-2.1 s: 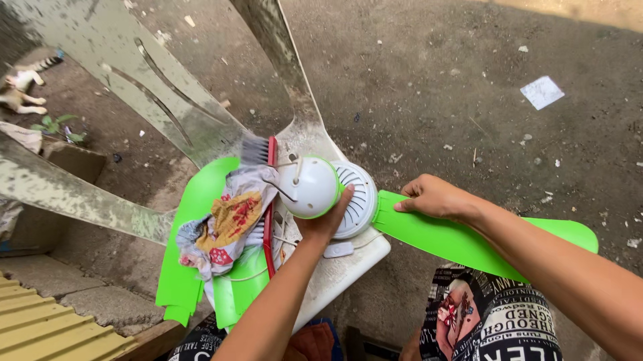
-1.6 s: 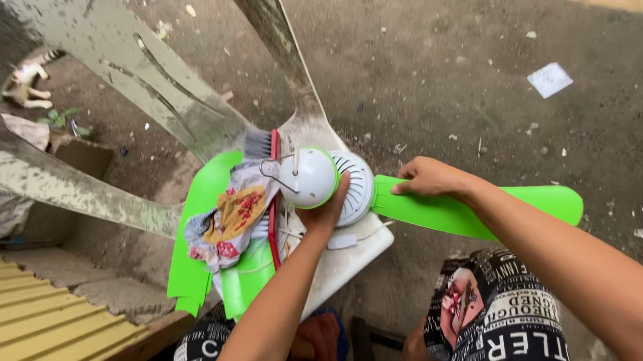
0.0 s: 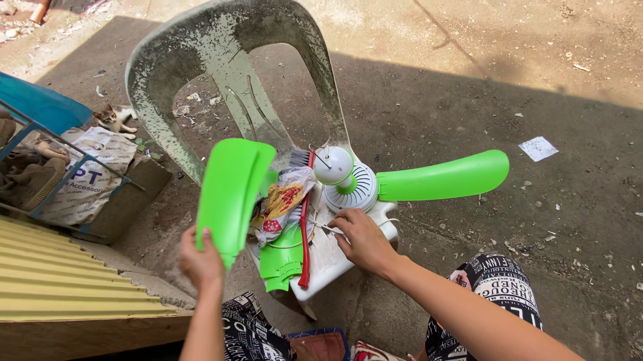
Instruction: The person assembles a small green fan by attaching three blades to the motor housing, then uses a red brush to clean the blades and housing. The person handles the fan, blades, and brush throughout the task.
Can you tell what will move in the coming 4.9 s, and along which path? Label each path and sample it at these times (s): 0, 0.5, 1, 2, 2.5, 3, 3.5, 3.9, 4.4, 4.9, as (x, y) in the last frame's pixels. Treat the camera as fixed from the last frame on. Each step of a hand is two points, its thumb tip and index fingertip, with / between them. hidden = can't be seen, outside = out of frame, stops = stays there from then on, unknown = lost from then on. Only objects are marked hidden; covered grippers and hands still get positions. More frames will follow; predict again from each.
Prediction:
white fan motor housing: (345, 182) (345, 182) (345, 182) (355, 190) stops
green fan blade: (444, 179) (444, 179) (444, 179) (420, 132) (404, 119) (405, 115) (400, 112) (397, 112) (398, 113) (369, 118)
green fan blade: (230, 199) (271, 228) (399, 281) (496, 223) (482, 189) (480, 169) (474, 166) (467, 176) (464, 177) (453, 148)
left hand: (206, 231)/(203, 229) (257, 272)/(255, 269) (384, 319)/(393, 320) (364, 193)/(332, 181) (370, 183)/(345, 180) (371, 183)/(347, 183) (371, 182)/(346, 181) (370, 183)/(346, 181) (370, 182)/(345, 179) (365, 179)/(331, 182)
right hand: (339, 238)/(333, 225) (358, 282)/(348, 258) (409, 301)/(388, 288) (430, 228)/(423, 210) (417, 196)/(416, 181) (416, 189)/(417, 179) (411, 186)/(420, 183) (407, 189)/(415, 188) (401, 191)/(408, 188) (395, 179)/(396, 156)

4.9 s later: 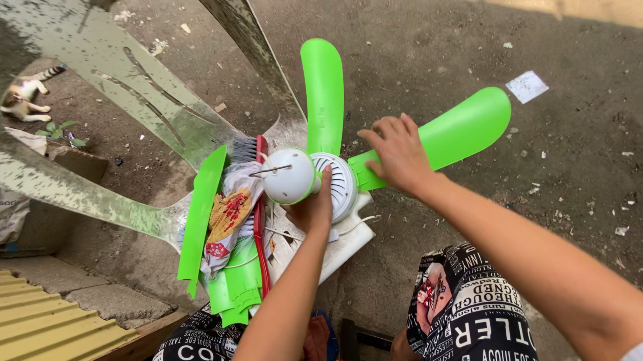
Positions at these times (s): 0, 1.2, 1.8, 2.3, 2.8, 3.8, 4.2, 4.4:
white fan motor housing: (314, 183) (313, 280) (294, 180) (302, 186) (300, 183) (309, 169) (308, 176) (306, 178)
green fan blade: (323, 95) (268, 171) (234, 123) (231, 117) (231, 117) (240, 104) (244, 105) (245, 106)
green fan blade: (437, 140) (448, 179) (352, 95) (355, 105) (355, 105) (368, 93) stops
green fan blade: (200, 218) (200, 218) (200, 218) (200, 218) (194, 200) (442, 218) (441, 200) (440, 195)
left hand: (330, 170)/(290, 173) (322, 252)/(298, 239) (306, 168)/(263, 198) (223, 219)/(216, 203) (172, 234)/(166, 235) (324, 185)/(282, 160) (324, 172)/(297, 156) (321, 174)/(303, 170)
right hand: (365, 170)/(365, 140) (500, 152)/(503, 135) (481, 223)/(482, 208) (331, 222)/(326, 190) (340, 233)/(334, 204) (398, 205)/(401, 191) (394, 190)/(399, 180) (395, 186)/(398, 179)

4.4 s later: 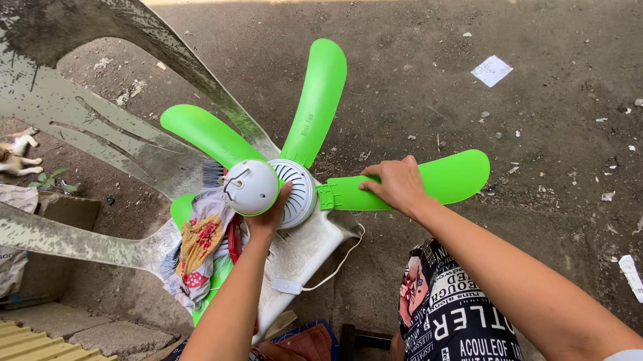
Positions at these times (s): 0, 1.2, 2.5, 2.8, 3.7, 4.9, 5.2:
green fan blade: (406, 187) (403, 199) (407, 194) (406, 191) (400, 199) (391, 184) (388, 198)
left hand: (291, 185)/(276, 184) (291, 186)/(272, 183) (292, 188)/(274, 185) (292, 189)/(276, 188) (294, 189)/(276, 186) (282, 217)/(259, 206) (218, 263)/(181, 256)
right hand: (360, 185)/(364, 177) (358, 191)/(365, 181) (363, 190)/(368, 180) (361, 188)/(365, 181) (352, 192)/(355, 185) (350, 185)/(353, 168) (340, 190)/(339, 161)

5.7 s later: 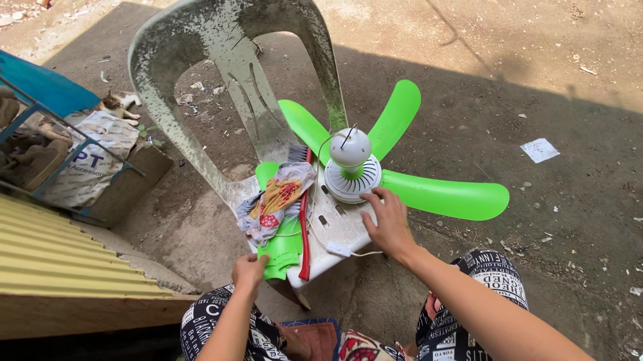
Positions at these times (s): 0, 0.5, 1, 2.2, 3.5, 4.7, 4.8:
white fan motor housing: (352, 168) (352, 168) (352, 168) (375, 188) (361, 188) (353, 170) (352, 166)
green fan blade: (304, 126) (304, 126) (304, 126) (320, 133) (275, 236) (259, 200) (259, 197)
green fan blade: (396, 119) (396, 119) (396, 119) (415, 130) (306, 128) (308, 119) (308, 116)
green fan blade: (445, 197) (445, 197) (445, 197) (489, 209) (421, 118) (405, 130) (404, 129)
green fan blade: (280, 241) (232, 226) (348, 235) (498, 224) (501, 220) (455, 210) (446, 207)
left hand: (265, 257)/(258, 259) (222, 219)/(212, 216) (292, 203)/(297, 203) (376, 204)/(362, 180) (374, 183)/(324, 195) (363, 174)/(338, 158) (361, 171)/(338, 158)
right hand: (362, 215)/(363, 195) (327, 246)/(323, 226) (328, 253)/(317, 234) (461, 217)/(455, 197) (455, 202)/(453, 179) (400, 196)/(405, 192) (396, 192)/(401, 189)

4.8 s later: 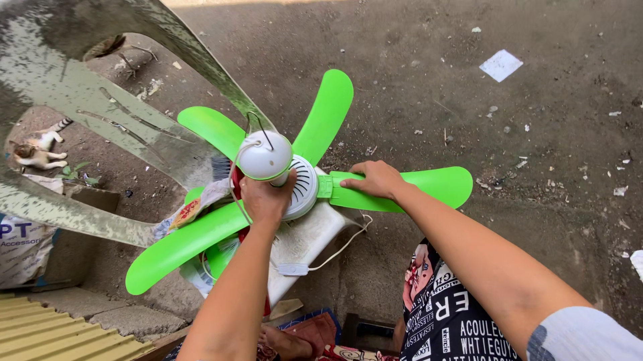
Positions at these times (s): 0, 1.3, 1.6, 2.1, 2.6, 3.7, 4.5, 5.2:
white fan motor housing: (280, 175) (279, 179) (278, 178) (283, 180) (289, 182) (290, 167) (268, 184) (309, 181)
green fan blade: (186, 244) (210, 223) (210, 217) (217, 218) (204, 233) (138, 309) (138, 309) (190, 267)
green fan blade: (214, 129) (228, 122) (228, 119) (228, 123) (221, 128) (207, 148) (207, 148) (225, 126)
green fan blade: (325, 116) (331, 110) (330, 107) (331, 108) (328, 110) (314, 118) (314, 118) (341, 103)
green fan blade: (398, 191) (397, 187) (393, 187) (394, 191) (394, 195) (394, 188) (422, 188) (449, 188)
green fan blade: (219, 257) (219, 257) (219, 257) (219, 257) (219, 257) (209, 291) (381, 202) (438, 213)
left hand: (295, 175)/(267, 166) (296, 175)/(278, 169) (296, 174)/(276, 170) (299, 172)/(283, 168) (304, 179)/(273, 168) (209, 329)/(195, 331) (270, 223)/(257, 193) (320, 186)/(305, 161)
right hand: (343, 185)/(351, 176) (342, 188)/(348, 183) (341, 187)/(347, 185) (335, 186)/(344, 184) (333, 191)/(344, 183) (308, 221)/(313, 189) (285, 214)/(298, 181) (358, 197)/(374, 178)

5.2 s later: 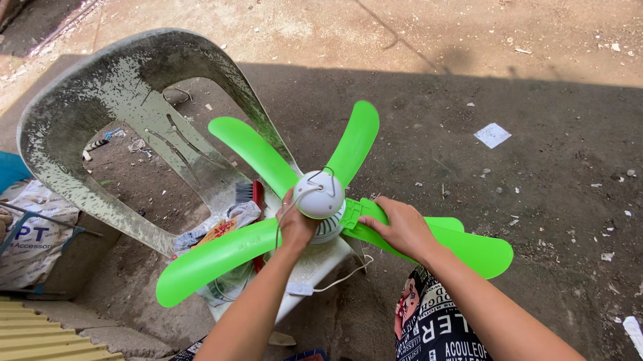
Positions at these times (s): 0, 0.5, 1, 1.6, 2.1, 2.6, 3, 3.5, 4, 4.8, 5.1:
white fan motor housing: (320, 206) (312, 218) (317, 234) (290, 208) (300, 205) (289, 195) (282, 194) (281, 193) (282, 195) (300, 207) (308, 211)
green fan blade: (216, 257) (276, 330) (295, 347) (308, 353) (310, 316) (311, 300) (309, 306) (307, 304) (309, 301) (315, 299) (317, 305)
green fan blade: (253, 152) (211, 224) (212, 247) (202, 257) (205, 250) (211, 253) (213, 258) (211, 259) (213, 258) stops
green fan blade: (354, 143) (289, 137) (280, 145) (246, 162) (255, 154) (255, 149) (259, 155) (259, 153) (262, 154) (257, 157) (255, 162)
green fan blade: (440, 225) (397, 165) (408, 153) (340, 165) (346, 158) (342, 144) (342, 142) (343, 142) (341, 138) (348, 151) (349, 159)
green fan blade: (430, 240) (436, 247) (424, 245) (424, 238) (409, 235) (404, 230) (417, 217) (417, 218) (414, 217) (408, 235) (405, 240)
left hand: (326, 213)/(316, 190) (317, 216)/(283, 222) (326, 233)/(289, 245) (306, 205)/(275, 211) (315, 207)/(271, 198) (303, 190)/(278, 182) (298, 191)/(277, 191) (299, 191)/(273, 192) (298, 190)/(275, 193) (314, 205)/(280, 194) (321, 214)/(281, 204)
right hand: (362, 220)/(377, 207) (369, 219)/(380, 203) (359, 213)/(375, 199) (359, 211)/(370, 203) (348, 225)/(352, 218) (344, 216)/(345, 204) (345, 203)/(347, 193) (344, 208)/(346, 197) (340, 206)/(342, 195) (340, 224)/(343, 213) (341, 226)/(353, 213)

